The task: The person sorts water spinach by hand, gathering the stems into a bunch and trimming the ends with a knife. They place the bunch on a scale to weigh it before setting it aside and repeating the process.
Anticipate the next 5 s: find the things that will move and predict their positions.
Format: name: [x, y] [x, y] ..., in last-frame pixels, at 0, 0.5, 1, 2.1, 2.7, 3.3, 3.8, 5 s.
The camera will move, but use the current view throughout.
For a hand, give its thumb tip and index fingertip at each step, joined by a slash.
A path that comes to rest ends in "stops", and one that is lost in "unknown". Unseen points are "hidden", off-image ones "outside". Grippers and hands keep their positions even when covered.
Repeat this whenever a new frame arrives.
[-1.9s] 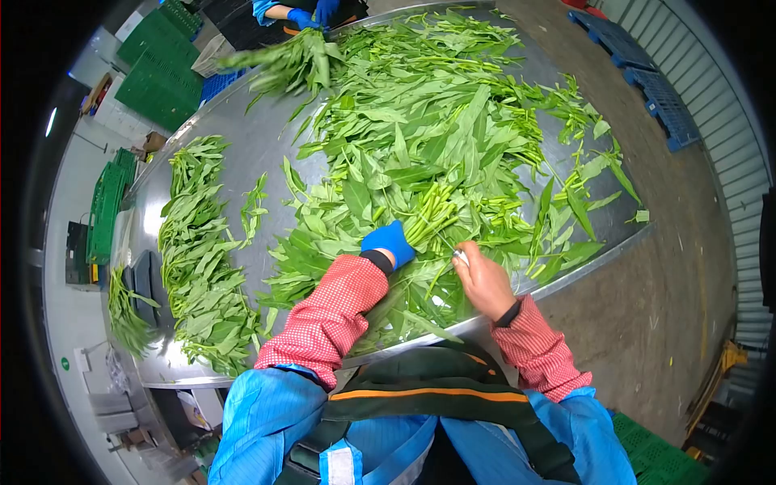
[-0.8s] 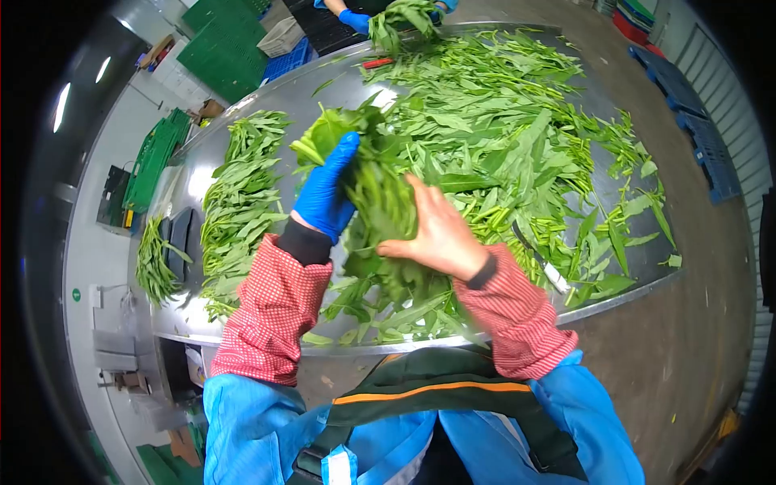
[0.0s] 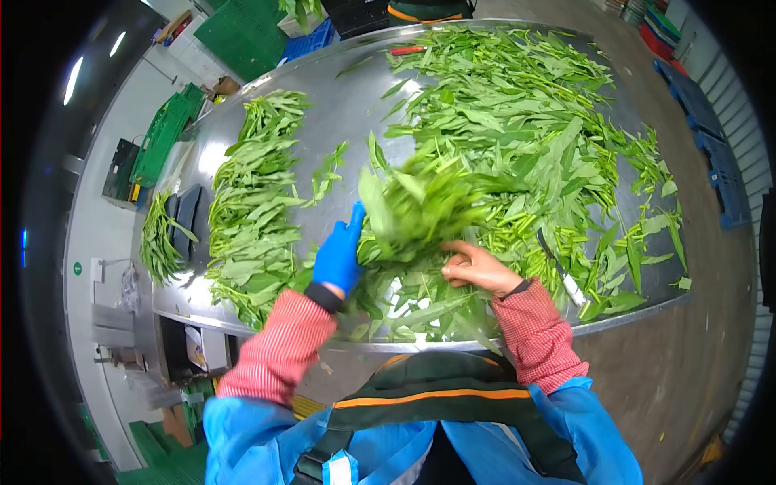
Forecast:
bunch of water spinach: [400, 224] [380, 238] [382, 253] [335, 265] [310, 262] [332, 281] [305, 277] [343, 256]
left hand: [365, 254]/[350, 205] [358, 279]/[346, 233] [349, 278]/[350, 236] [330, 311]/[332, 278] [311, 306]/[320, 267] [321, 330]/[332, 306] [296, 325]/[311, 299] [332, 294]/[318, 253]
right hand: [445, 267]/[442, 248] [449, 230]/[454, 216] [434, 227]/[423, 221] [494, 174]/[484, 171] [417, 241]/[408, 229] [404, 236]/[392, 206] [458, 223]/[414, 230] [430, 224]/[433, 207]

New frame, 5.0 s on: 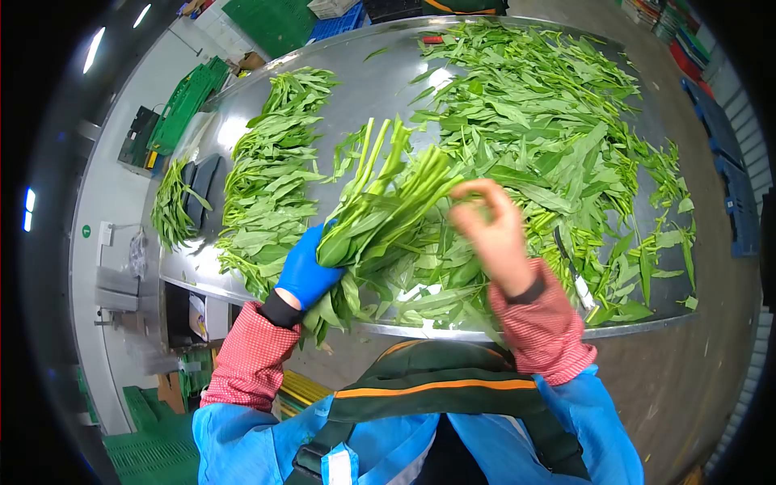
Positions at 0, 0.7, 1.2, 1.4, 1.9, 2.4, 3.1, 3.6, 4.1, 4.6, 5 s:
bunch of water spinach: [361, 230] [346, 225] [362, 227] [355, 225] [363, 223] [360, 224] [372, 229] [366, 230] [369, 232] [360, 232] [366, 237]
left hand: [346, 268]/[336, 226] [323, 253]/[313, 215] [353, 267]/[336, 226] [341, 261]/[324, 223] [355, 254]/[332, 210] [350, 256]/[333, 214] [364, 256]/[353, 218] [352, 257]/[339, 220] [355, 259]/[347, 219] [346, 261]/[332, 222] [353, 266]/[342, 227]
right hand: [455, 204]/[459, 188] [561, 199]/[555, 207] [413, 240]/[418, 225] [452, 275]/[450, 266] [426, 225]/[440, 206] [470, 198]/[466, 200] [414, 231]/[445, 208] [469, 197]/[472, 214] [429, 226]/[437, 225] [479, 210]/[498, 201] [519, 193]/[514, 200]

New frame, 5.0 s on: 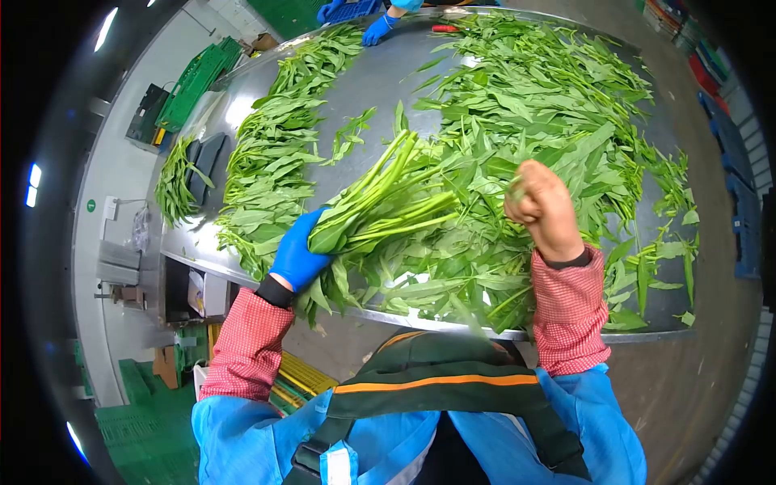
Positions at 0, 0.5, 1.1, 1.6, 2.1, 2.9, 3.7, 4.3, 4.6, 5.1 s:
bunch of water spinach: [352, 221] [385, 232] [397, 238] [364, 262] [274, 248] [250, 252] [269, 254] [273, 247] [328, 254] [355, 259]
left hand: [338, 249]/[329, 210] [364, 255]/[365, 211] [360, 256]/[373, 215] [350, 305]/[360, 260] [272, 276]/[293, 265] [251, 270]/[260, 267] [269, 284]/[289, 262] [269, 268]/[292, 261] [329, 288]/[339, 266] [363, 299]/[350, 265]
right hand: [503, 185]/[498, 192] [428, 246]/[432, 232] [487, 215]/[489, 179] [538, 148]/[531, 147] [423, 258]/[427, 214] [440, 177]/[436, 181] [346, 201]/[340, 189] [386, 296]/[372, 265] [383, 202]/[354, 191] [348, 197]/[343, 184]

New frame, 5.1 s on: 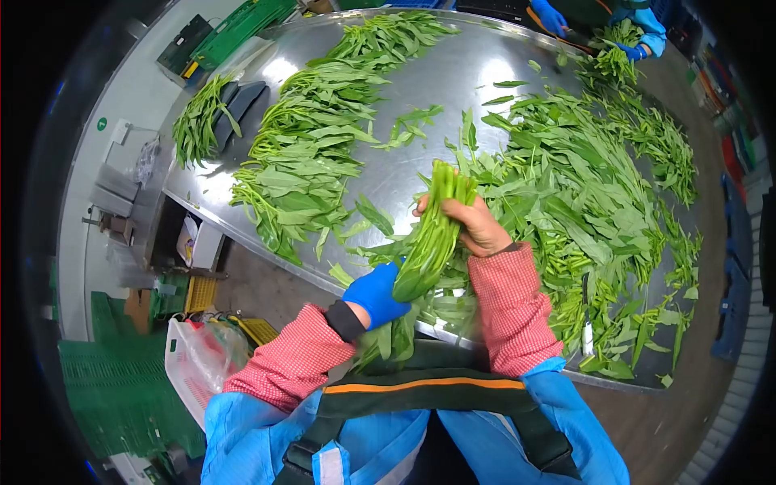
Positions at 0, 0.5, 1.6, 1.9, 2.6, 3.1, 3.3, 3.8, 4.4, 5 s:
bunch of water spinach: [420, 264] [436, 215] [416, 225] [416, 225] [336, 188] [401, 229] [401, 230] [398, 229] [396, 231] [402, 235]
left hand: [410, 305]/[401, 265] [354, 237]/[361, 216] [403, 280]/[417, 275] [400, 286]/[412, 275] [355, 235]/[368, 231] [394, 285]/[408, 282] [401, 284]/[416, 285] [410, 299]/[423, 291] [413, 296]/[424, 291] [417, 312]/[422, 298]
right hand: [447, 203]/[432, 184] [415, 182]/[402, 149] [446, 264]/[433, 273] [444, 269]/[433, 271] [513, 199]/[508, 201] [434, 268]/[436, 279] [441, 272]/[432, 281] [426, 284]/[438, 291] [416, 259]/[422, 259] [425, 261]/[430, 257]

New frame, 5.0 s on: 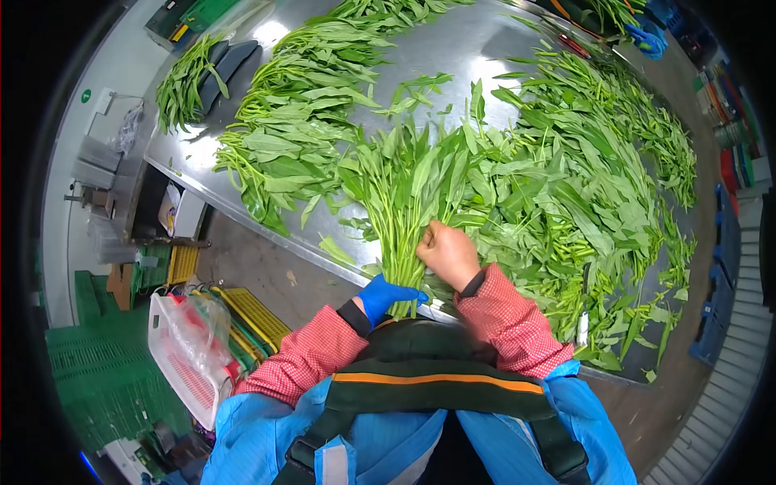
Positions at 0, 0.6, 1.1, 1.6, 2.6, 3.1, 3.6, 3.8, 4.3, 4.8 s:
bunch of water spinach: [404, 209] [401, 213] [370, 194] [405, 206] [273, 117] [401, 197] [296, 142] [270, 108] [285, 113] [285, 113]
left hand: [417, 293]/[422, 278] [420, 298]/[426, 282] [393, 281]/[411, 269] [314, 222]/[333, 189] [293, 196]/[301, 181] [282, 247]/[297, 242] [198, 169]/[230, 164] [238, 209]/[257, 199] [253, 210]/[271, 202] [314, 214]/[334, 210]
right hand: [428, 239]/[433, 235] [445, 236]/[445, 233] [445, 248]/[447, 254] [483, 226]/[471, 223] [381, 245]/[385, 240] [312, 225]/[268, 179] [230, 121]/[209, 102] [206, 96]/[204, 79] [204, 124]/[200, 101] [323, 190]/[329, 173]

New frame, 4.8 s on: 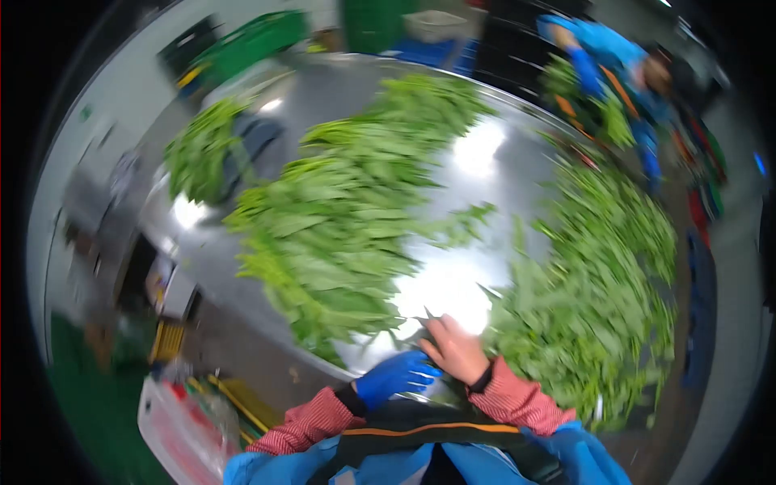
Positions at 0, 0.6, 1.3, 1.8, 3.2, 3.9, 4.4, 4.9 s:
curved knife with white handle: [599, 393] [599, 393] [599, 393] [599, 393] [608, 385] [619, 395] [628, 402] [628, 402]
bunch of water spinach: hidden [622, 306] [620, 304] [641, 313] [547, 377] [531, 383] [575, 362] [566, 350]
left hand: [416, 367]/[430, 360] [552, 381]/[549, 382] [576, 383]/[567, 383] [573, 386]/[566, 386] [576, 380]/[575, 355] [564, 378]/[565, 354] [629, 347]/[633, 329] [618, 331]/[610, 299]
right hand: [424, 345]/[429, 329] [632, 348]/[644, 335] [636, 344]/[647, 322] [657, 344]/[662, 337] [603, 402]/[610, 397] [585, 390]/[585, 388] [621, 395]/[639, 375] [603, 361]/[598, 343]

